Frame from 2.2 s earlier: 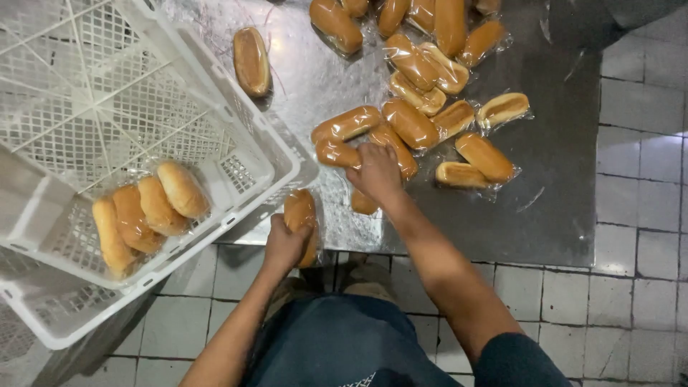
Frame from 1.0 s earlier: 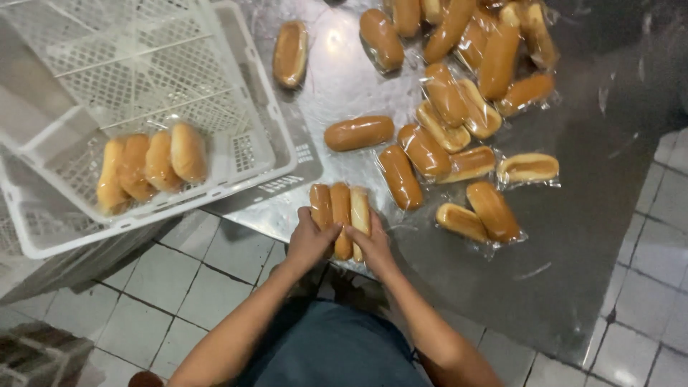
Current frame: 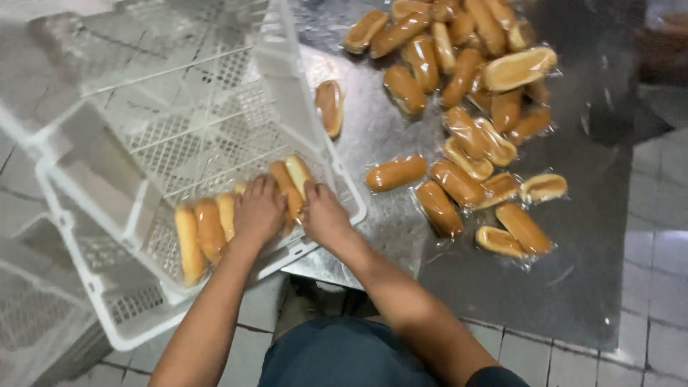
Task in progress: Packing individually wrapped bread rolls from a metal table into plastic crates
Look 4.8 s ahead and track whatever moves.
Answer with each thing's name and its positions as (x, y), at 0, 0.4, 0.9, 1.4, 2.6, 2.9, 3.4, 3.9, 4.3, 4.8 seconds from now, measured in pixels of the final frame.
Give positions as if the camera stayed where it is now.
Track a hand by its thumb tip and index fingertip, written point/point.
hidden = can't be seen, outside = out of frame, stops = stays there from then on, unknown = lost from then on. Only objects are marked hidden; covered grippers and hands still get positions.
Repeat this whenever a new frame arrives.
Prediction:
wrapped bread roll: (263, 191) (274, 206) stops
wrapped bread roll: (397, 173) (397, 173) (402, 181) (402, 194) (409, 197) (413, 197) (404, 197) (407, 197) (405, 196) (408, 202)
wrapped bread roll: (439, 209) (439, 209) (440, 212) (417, 213) (422, 195) (425, 195) (417, 194) (420, 193) (418, 197) (422, 208)
wrapped bread roll: (457, 182) (457, 182) (457, 182) (456, 179) (436, 205) (439, 207) (434, 204) (437, 202) (435, 199) (439, 215)
wrapped bread roll: (497, 189) (497, 189) (497, 189) (497, 189) (506, 199) (482, 199) (484, 220) (444, 215) (451, 193) (453, 215)
left hand: (284, 193)/(274, 179) (375, 216)/(373, 196) (413, 195)/(386, 180) (430, 208)/(385, 190) (444, 214)/(390, 194) (446, 214)/(394, 194) (433, 209)/(397, 193) (435, 212)/(398, 196) (420, 198)/(397, 196) (435, 215)/(400, 202)
right hand: (306, 211)/(307, 183) (415, 213)/(417, 197) (439, 230)/(454, 205) (443, 205)/(448, 182) (467, 213)/(478, 206) (467, 209)/(487, 214) (441, 225)/(452, 209) (441, 229)/(453, 220) (435, 199)/(454, 184) (439, 223)/(450, 200)

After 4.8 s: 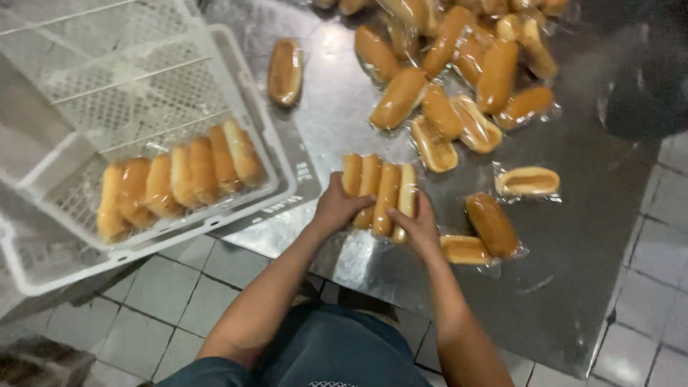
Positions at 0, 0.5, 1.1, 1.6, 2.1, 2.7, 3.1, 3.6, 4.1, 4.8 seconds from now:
wrapped bread roll: (351, 181) (22, 160) (70, 143) (86, 167) stops
wrapped bread roll: (368, 189) (80, 164) (108, 138) (116, 156) stops
wrapped bread roll: (386, 199) (134, 163) (145, 148) stops
wrapped bread roll: (405, 200) (160, 155) (151, 133) (171, 149) stops
wrapped bread roll: (464, 249) (464, 249) (464, 249) (464, 249) (451, 242) (403, 210) (408, 194) (390, 194) (372, 191) (135, 84)
wrapped bread roll: (491, 225) (491, 225) (491, 225) (491, 225) (491, 225) (465, 218) (427, 213) (405, 207) (385, 207) (170, 96)
wrapped bread roll: (527, 182) (527, 182) (527, 182) (527, 182) (527, 182) (527, 182) (525, 185) (506, 170) (456, 212) (224, 174)
left hand: (377, 199)/(350, 180) (101, 185)/(10, 138) (117, 148)/(114, 135) (105, 168)/(107, 146) (414, 263)/(401, 236) (419, 226)/(397, 220) (437, 227)/(400, 201) (415, 227)/(377, 192) (387, 234)/(359, 189) (192, 130)/(130, 55)
right hand: (382, 207)/(408, 183) (116, 188)/(165, 118) (114, 133)/(147, 118) (221, 201)/(213, 191) (445, 256)/(459, 235) (461, 237)/(471, 227) (493, 190)/(485, 200) (501, 185)/(508, 200) (449, 224)/(470, 216) (241, 204)/(229, 147)

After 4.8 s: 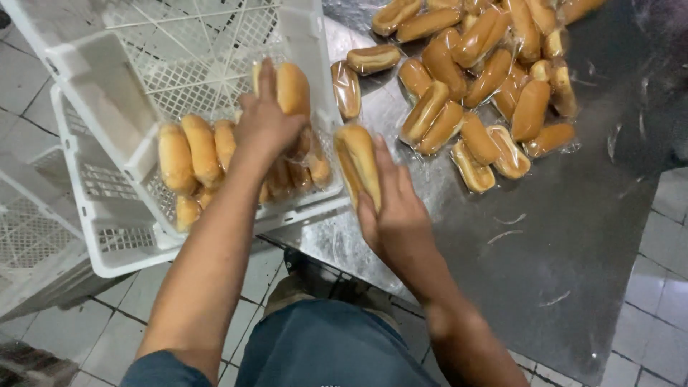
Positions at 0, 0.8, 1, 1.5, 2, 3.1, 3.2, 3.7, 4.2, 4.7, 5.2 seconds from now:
wrapped bread roll: (263, 81) (262, 125) (255, 110) (269, 129) stops
wrapped bread roll: (292, 95) (286, 139) (282, 127) (291, 136) stops
wrapped bread roll: (358, 164) (301, 123) (297, 114) (307, 123) stops
wrapped bread roll: hidden hidden hidden hidden hidden (497, 148) (501, 157) (412, 180) (390, 197) (425, 183) (438, 201)
wrapped bread roll: hidden (419, 79) (419, 79) (419, 79) hidden (382, 156) (385, 168) stops
wrapped bread roll: hidden (447, 69) (447, 69) (447, 69) (446, 84) (422, 152) (419, 157) stops
wrapped bread roll: hidden hidden hidden (537, 0) (491, 32) (423, 119) (419, 125) stops
wrapped bread roll: hidden hidden hidden (493, 74) (493, 74) (448, 138) stops
wrapped bread roll: (473, 167) (473, 167) (473, 167) (473, 167) (473, 167) (502, 224) (507, 232) stops
wrapped bread roll: (507, 152) (507, 152) (507, 152) (507, 152) (507, 152) (504, 189) (512, 200) stops
wrapped bread roll: (530, 110) (530, 110) (530, 110) (530, 110) (544, 93) (525, 171) stops
wrapped bread roll: hidden hidden hidden (565, 54) (560, 40) (490, 155) (491, 165) stops
left hand: (303, 126)/(261, 55) (288, 124)/(278, 102) (289, 129)/(281, 114) (456, 78)/(444, 65) (489, 35)/(460, 25) (487, 138)/(455, 120) (493, 138)/(476, 129) (411, 174)/(394, 151) (367, 143)/(373, 138) (405, 142)/(408, 136) (453, 173)/(461, 160)
right hand: (363, 193)/(376, 141) (309, 157)/(311, 127) (303, 151)/(306, 130) (459, 149)/(460, 139) (519, 62)/(530, 58) (516, 145)/(517, 142) (526, 147)/(528, 144) (415, 194)/(429, 149) (378, 206)/(388, 185) (518, 161)/(510, 170) (458, 155)/(463, 148)

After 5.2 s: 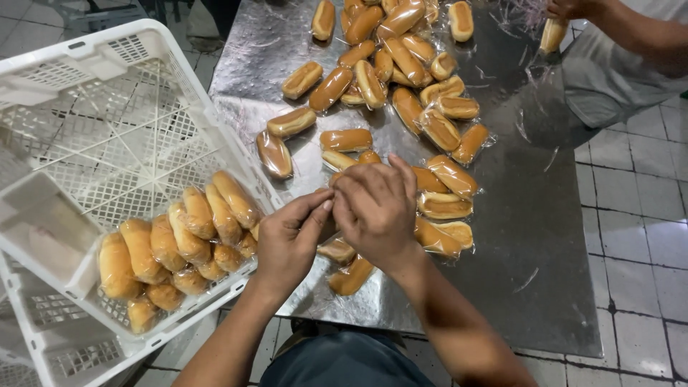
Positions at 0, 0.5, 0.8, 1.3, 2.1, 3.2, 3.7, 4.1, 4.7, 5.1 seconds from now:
wrapped bread roll: (337, 250) (337, 250) (337, 250) (337, 250) (337, 250) (337, 250) (337, 250) (323, 240) (351, 256) (359, 270)
wrapped bread roll: (351, 275) (351, 275) (351, 275) (351, 275) hidden (355, 266) (338, 297) (316, 297) (318, 279) (331, 265)
wrapped bread roll: (326, 236) (338, 251) (350, 286) (370, 231) (411, 243) (316, 284) (319, 280) (298, 283) (301, 273) (321, 257)
left hand: (333, 207)/(337, 193) (330, 226)/(341, 228) (362, 257)/(364, 261) (369, 211)/(369, 178) (403, 234)/(397, 233) (326, 283)/(319, 285) (334, 280)/(321, 286) (328, 291)/(294, 292) (331, 279)/(291, 273) (366, 274)/(309, 261)
right hand: (335, 190)/(335, 183) (408, 184)/(399, 165) (350, 267)/(340, 253) (389, 204)/(391, 204) (429, 239)/(427, 241) (363, 295)/(355, 274) (339, 286)/(340, 283) (339, 278)/(334, 252) (364, 277)/(369, 247) (391, 271)/(390, 253)

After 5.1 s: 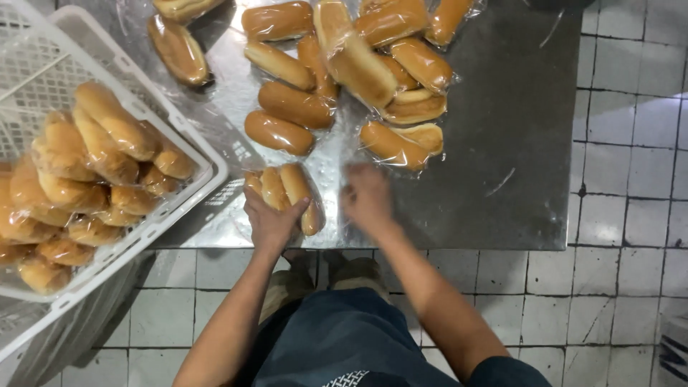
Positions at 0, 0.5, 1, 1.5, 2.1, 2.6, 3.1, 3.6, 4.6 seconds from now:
wrapped bread roll: (301, 197) (303, 196) (295, 205) outside outside hidden hidden hidden hidden
wrapped bread roll: (274, 190) (278, 189) (272, 201) outside outside outside stops
wrapped bread roll: (255, 185) (257, 183) (255, 198) outside outside outside stops
wrapped bread roll: (393, 145) (368, 178) (315, 195) outside outside outside outside outside hidden
wrapped bread roll: (278, 132) (278, 132) (278, 132) (278, 132) (278, 132) (278, 132) (278, 132) (278, 132) (300, 162)
wrapped bread roll: (295, 105) (295, 105) (295, 105) (295, 105) (295, 105) (295, 105) (295, 105) (295, 105) (316, 140)
wrapped bread roll: hidden (320, 131) (320, 131) (320, 131) (320, 131) (320, 131) (320, 131) (320, 131) (341, 168)
left hand: (310, 200)/(244, 189) (310, 200)/(247, 188) (304, 208)/(248, 197) outside outside (7, 119)/(14, 94) (56, 164)/(55, 150) (52, 167)/(23, 133) (316, 159)/(286, 166)
right hand: (346, 190)/(344, 170) (372, 184)/(371, 167) (305, 213)/(324, 184) outside/(2, 149) (9, 143)/(36, 147) (82, 171)/(90, 166) (94, 152)/(108, 157) (136, 190)/(133, 184) (344, 169)/(339, 172)

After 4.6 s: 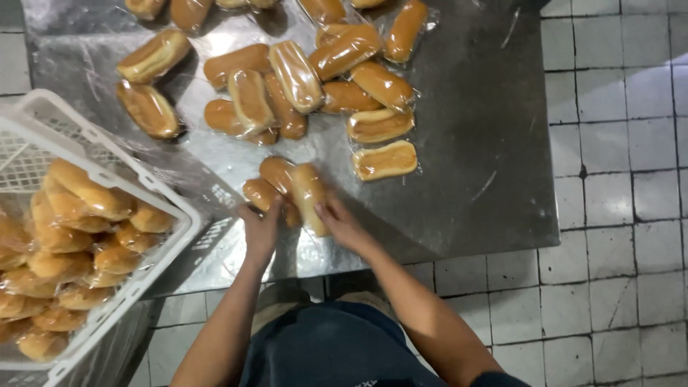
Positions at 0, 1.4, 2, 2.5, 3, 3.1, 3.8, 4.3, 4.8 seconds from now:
wrapped bread roll: (268, 200) (176, 265) (243, 226) (235, 240) outside outside outside outside hidden
wrapped bread roll: (281, 176) (199, 273) (274, 234) (257, 249) outside outside outside outside hidden
wrapped bread roll: (310, 199) (262, 242) hidden hidden hidden hidden hidden hidden hidden
wrapped bread roll: hidden (330, 191) (337, 179) (289, 248) outside outside outside outside outside
left hand: (282, 195)/(258, 204) (199, 283)/(166, 231) (290, 242)/(248, 213) (269, 257)/(232, 222) outside outside outside outside (216, 114)/(198, 92)
right hand: (312, 201)/(309, 203) (270, 251)/(280, 210) (347, 198)/(357, 162) (295, 248)/(302, 217) (37, 305)/(53, 222) outside (5, 205)/(2, 164) (9, 231)/outside (345, 176)/(345, 162)

